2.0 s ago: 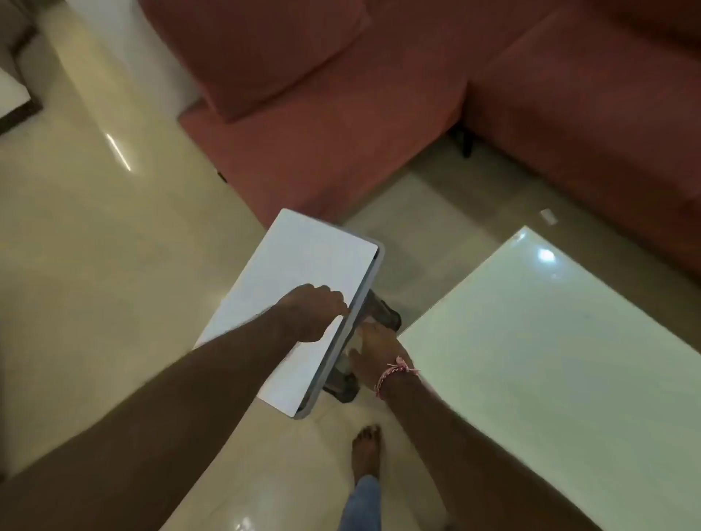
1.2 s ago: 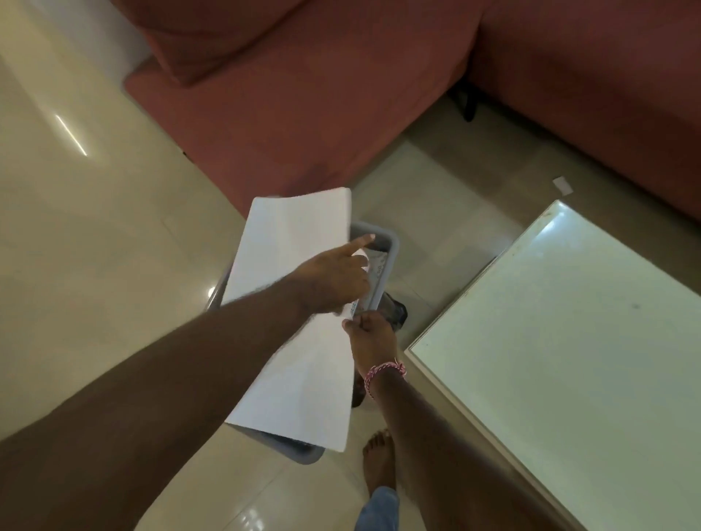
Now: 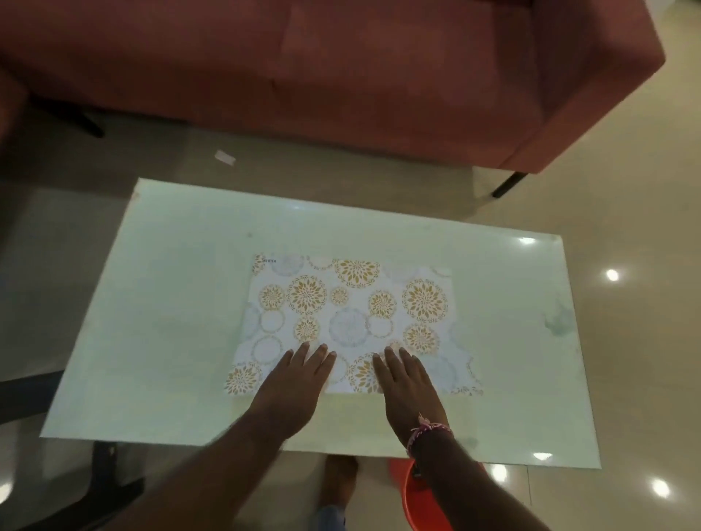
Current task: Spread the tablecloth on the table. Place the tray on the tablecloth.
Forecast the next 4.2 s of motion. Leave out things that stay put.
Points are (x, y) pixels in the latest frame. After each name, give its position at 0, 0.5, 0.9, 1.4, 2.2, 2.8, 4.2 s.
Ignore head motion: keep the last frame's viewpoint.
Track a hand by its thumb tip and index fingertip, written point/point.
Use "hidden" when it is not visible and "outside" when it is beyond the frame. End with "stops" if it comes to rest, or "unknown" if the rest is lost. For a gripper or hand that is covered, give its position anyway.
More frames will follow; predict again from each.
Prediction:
white patterned tablecloth: (350, 325) (358, 330) (354, 333) (137, 395) stops
white perforated plastic tray: outside outside outside outside outside outside (259, 306)
left hand: (292, 400)/(315, 369) (323, 370)/(329, 301) (322, 358)/(318, 302) (36, 411)/(11, 379) outside outside (173, 321)/(173, 312)
right hand: (404, 393)/(381, 359) (379, 366)/(389, 309) (362, 355)/(371, 307) (66, 395)/(71, 348) outside outside (375, 313)/(367, 290)

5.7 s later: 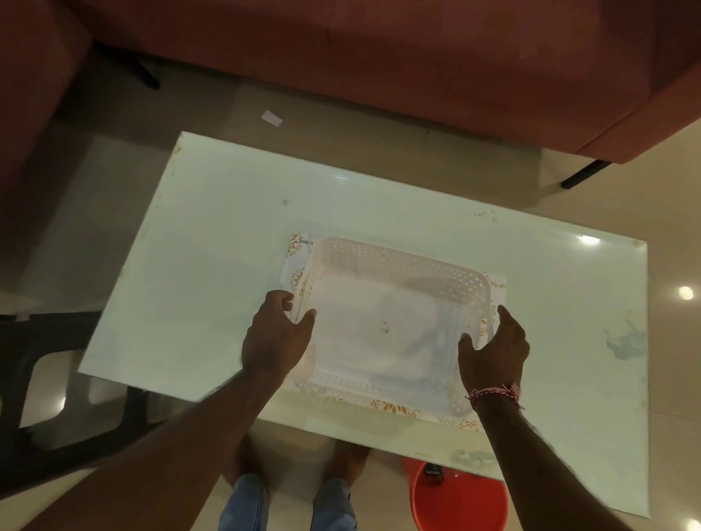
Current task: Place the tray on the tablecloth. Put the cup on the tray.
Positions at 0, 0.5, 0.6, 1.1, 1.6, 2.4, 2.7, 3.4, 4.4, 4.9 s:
grey plastic bin: outside outside outside outside outside (94, 303) (167, 286) stops
cream mug with red flowers: hidden outside outside outside outside outside outside hidden (198, 303) (335, 315)
white mug with red flowers: hidden outside outside outside outside outside outside (220, 220) (270, 201) (459, 305)
left hand: (313, 308)/(291, 298) (105, 307)/(90, 302) outside outside outside outside (74, 253)/(69, 261) (150, 274)/(87, 290) (172, 309)/(190, 307) (321, 356)/(348, 311)
right hand: (460, 337)/(493, 311) (229, 280)/(225, 244) (116, 287)/(102, 251) outside outside (201, 251)/(217, 227) (258, 249)/(274, 229) (186, 237)/(211, 187) (288, 204)/(299, 178) (458, 340)/(458, 281)

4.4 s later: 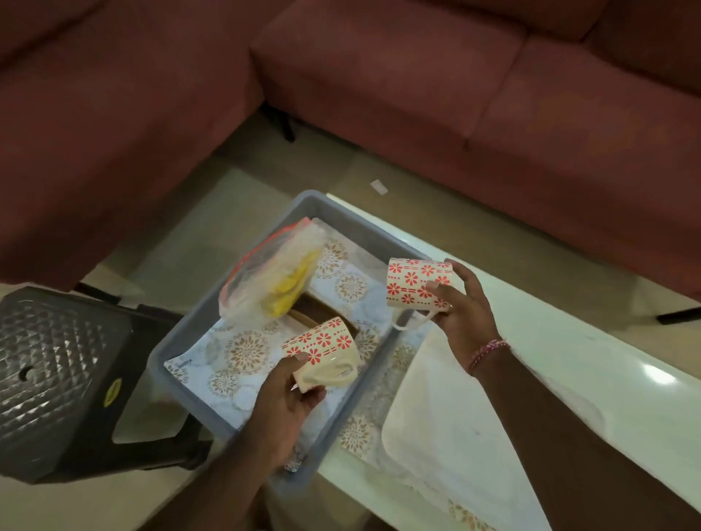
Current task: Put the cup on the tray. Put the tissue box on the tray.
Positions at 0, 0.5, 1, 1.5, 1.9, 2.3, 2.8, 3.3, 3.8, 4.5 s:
cream mug with red flowers: (322, 354) (479, 419) (489, 419) (461, 412) (458, 401) (453, 404) stops
white mug with red flowers: (419, 285) (613, 451) (600, 485) (552, 468) (553, 461) (547, 459) stops
brown wooden tissue holder: (323, 312) (323, 312) (323, 312) (323, 312) (323, 312) (323, 312) (323, 312) (330, 323) (342, 305) (496, 421)
left hand: (314, 358)/(318, 357) (473, 463)/(484, 416) (495, 458)/(485, 409) (449, 452)/(464, 391) (450, 428)/(463, 376) (444, 430)/(457, 381) (422, 415)/(456, 360) (298, 324)/(322, 293) (321, 296)/(339, 284) (492, 395)/(531, 404)
right hand: (437, 293)/(447, 270) (606, 489)/(594, 416) (595, 504)/(577, 455) (525, 496)/(556, 442) (528, 484)/(563, 438) (521, 482)/(555, 437) (539, 475)/(562, 404) (344, 349)/(357, 308) (351, 321)/(359, 309) (488, 438)/(512, 447)

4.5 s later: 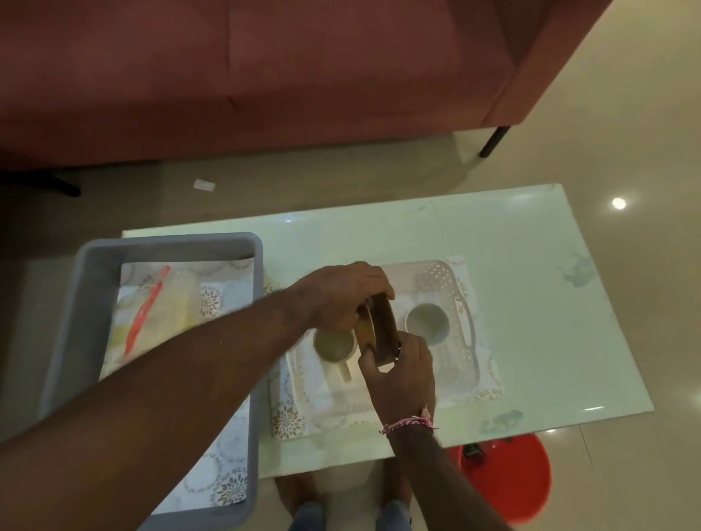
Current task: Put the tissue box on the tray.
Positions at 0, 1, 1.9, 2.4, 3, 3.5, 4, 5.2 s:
white paper tissues: hidden hidden (199, 348) (192, 342) (254, 290) hidden hidden (376, 317)
left hand: (354, 313)/(386, 297) (361, 310)/(381, 291) (173, 372)/(171, 348) (176, 363)/(162, 344) (220, 300)/(231, 277) unknown
right hand: (365, 349)/(385, 342) (366, 353)/(385, 334) (191, 348)/(207, 326) (196, 336)/(202, 324) (277, 277)/(272, 255) unknown

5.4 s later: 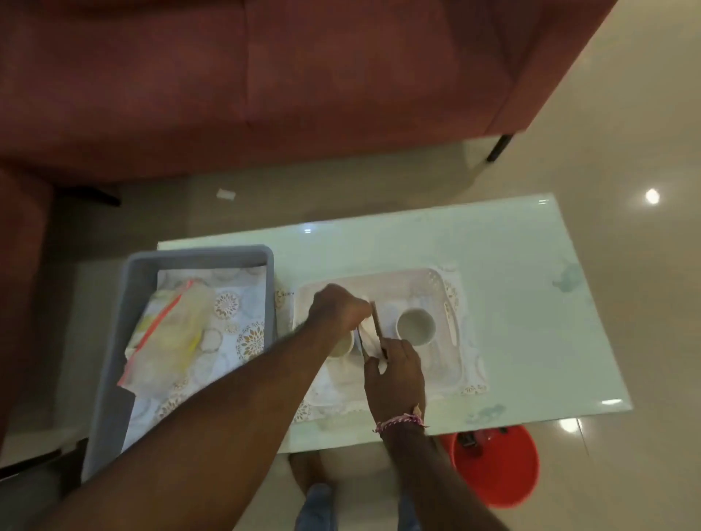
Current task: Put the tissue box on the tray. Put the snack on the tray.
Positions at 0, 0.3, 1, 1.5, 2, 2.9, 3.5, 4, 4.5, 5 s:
clear zip bag with red seal: (168, 337) (168, 337) (168, 337) (168, 337) (168, 337) (96, 351) outside (147, 171) (135, 205) (128, 308)
left hand: (372, 310)/(354, 314) (375, 313)/(359, 313) (364, 314)/(355, 312) (352, 303)/(342, 307) (253, 300)/(242, 289) (61, 331)/(52, 322) outside unknown
right hand: (373, 358)/(376, 345) (370, 358)/(373, 347) (371, 361)/(373, 344) (360, 349)/(380, 332) (309, 338)/(314, 312) (82, 305)/(74, 318) outside unknown

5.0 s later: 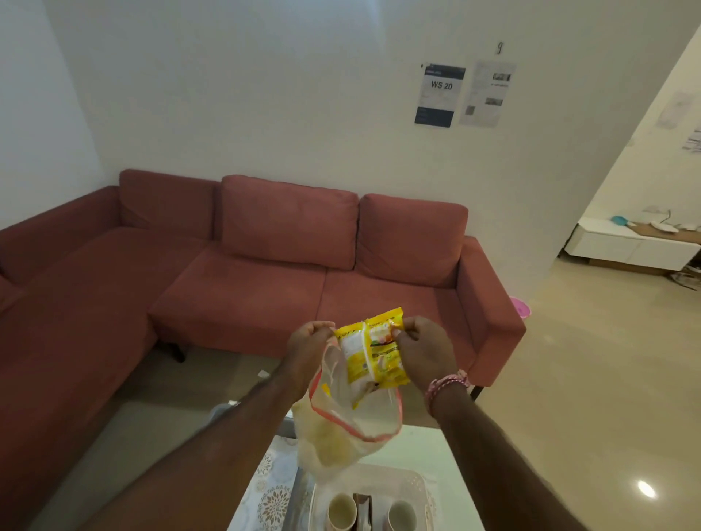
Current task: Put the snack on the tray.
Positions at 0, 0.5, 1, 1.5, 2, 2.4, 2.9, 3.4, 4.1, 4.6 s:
clear zip bag with red seal: (345, 416) (365, 422) (318, 443) (286, 437) (281, 461) (292, 452) (347, 430) (360, 420) (386, 433) (344, 406)
yellow snack packet: (372, 353) (366, 352) (367, 382) (347, 446) (336, 469) (335, 464) (337, 468) (339, 473) stops
yellow snack packet: (332, 432) (332, 432) (332, 432) (332, 432) (332, 432) (332, 432) (339, 389) (347, 411) (398, 355) (421, 350)
left hand: (337, 329)/(336, 334) (359, 337)/(361, 344) (313, 419)/(313, 404) (260, 401)/(256, 409) (260, 426)/(258, 435) (269, 420)/(268, 429) (330, 380)/(334, 389) (327, 372)/(332, 357) (389, 401)/(385, 378) (333, 386)/(330, 375)
right hand: (392, 334)/(390, 332) (390, 337)/(400, 316) (369, 378)/(367, 367) (351, 442)/(346, 437) (343, 464)/(341, 462) (342, 461)/(341, 445) (341, 418)/(342, 409) (345, 410)/(352, 417) (401, 363)/(410, 334) (416, 377)/(414, 363)

